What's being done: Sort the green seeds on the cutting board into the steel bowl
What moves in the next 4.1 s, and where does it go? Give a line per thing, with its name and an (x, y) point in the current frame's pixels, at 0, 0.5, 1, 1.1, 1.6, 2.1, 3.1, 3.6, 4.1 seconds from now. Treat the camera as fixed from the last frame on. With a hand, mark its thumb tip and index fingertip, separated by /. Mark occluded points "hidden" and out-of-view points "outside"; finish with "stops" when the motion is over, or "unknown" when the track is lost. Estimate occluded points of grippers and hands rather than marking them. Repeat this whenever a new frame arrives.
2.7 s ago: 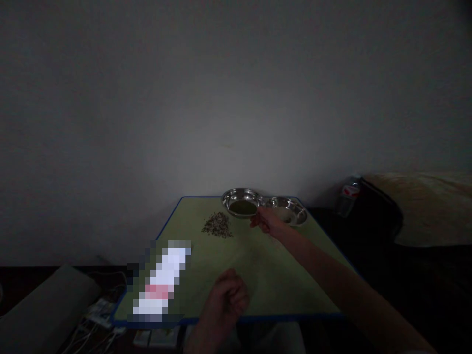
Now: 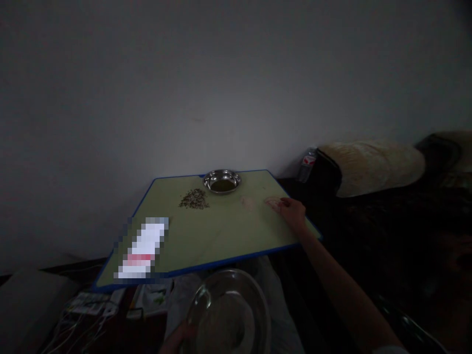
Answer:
steel bowl of white grains: hidden (224, 304) (228, 294) (228, 292) (228, 291) (232, 291) (234, 290) (234, 290) hidden
clear plastic scraper: (274, 204) (267, 202) (257, 212) (256, 216) (259, 211) (265, 204) (253, 227) (239, 240) (234, 246)
small pile of white grains: (248, 203) (248, 203) (248, 203) (248, 203) (248, 203) (248, 203) (239, 222) (232, 237) (229, 252)
right hand: (280, 203)/(279, 200) (272, 203)/(272, 200) (262, 211)/(263, 211) (260, 213)/(261, 214) (265, 211)/(264, 210) (272, 203)/(270, 203) (257, 222)/(255, 222) (241, 235)/(239, 234) (236, 240)/(233, 238)

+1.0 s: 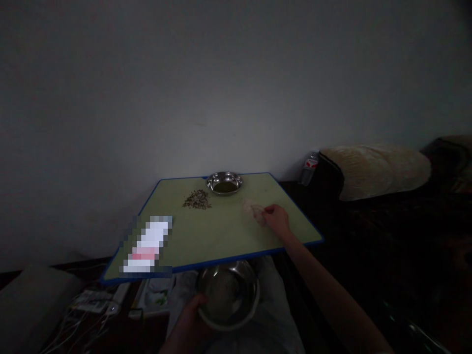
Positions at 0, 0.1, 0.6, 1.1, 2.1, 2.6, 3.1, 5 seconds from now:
clear plastic scraper: (258, 213) (257, 217) (260, 213) (267, 206) (254, 228) (239, 240) (234, 246) (234, 241)
small pile of white grains: (249, 206) (249, 206) (249, 206) (249, 206) (240, 223) (233, 238) (230, 252) (242, 214)
right hand: (263, 213)/(264, 213) (261, 215)/(262, 215) (266, 213)/(265, 212) (273, 206)/(272, 205) (258, 224)/(256, 223) (242, 236)/(240, 235) (237, 240)/(234, 239) (236, 238)/(234, 235)

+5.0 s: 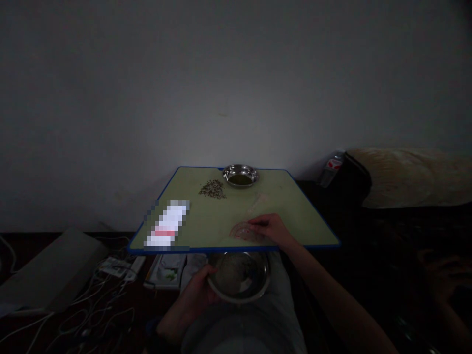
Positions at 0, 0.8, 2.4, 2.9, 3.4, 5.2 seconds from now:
clear plastic scraper: (246, 231) (268, 189) (275, 204) (258, 220) (266, 218) (257, 237)
small pile of white grains: (255, 207) (255, 207) (255, 207) (245, 219) (239, 223) (239, 223)
right hand: (249, 228)/(246, 226) (274, 188)/(273, 186) (282, 203)/(279, 202) (264, 218)/(261, 217) (271, 216)/(268, 215) (263, 232)/(260, 231)

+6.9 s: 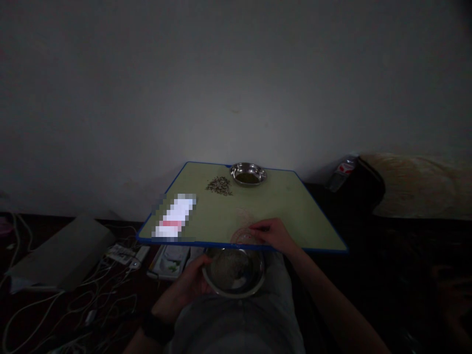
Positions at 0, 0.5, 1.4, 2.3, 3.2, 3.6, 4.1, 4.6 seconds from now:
clear plastic scraper: (245, 236) (238, 234) (263, 224) (235, 233) (271, 221) (249, 216) (231, 221) (261, 220)
small pile of white grains: (245, 217) (245, 217) (245, 217) (245, 217) (245, 217) (240, 217) (226, 228) (229, 231)
left hand: (215, 261)/(224, 259) (210, 261)/(221, 260) (214, 260)/(222, 260) (213, 260)/(217, 260) (209, 258)/(211, 259) (207, 258)/(214, 253) (210, 257)/(217, 255) (214, 260)/(216, 261)
right hand: (250, 232)/(248, 231) (242, 229)/(239, 228) (271, 221)/(268, 220) (240, 228)/(237, 226) (279, 218)/(277, 218) (255, 212)/(251, 211) (234, 218)/(231, 217) (266, 215)/(264, 215)

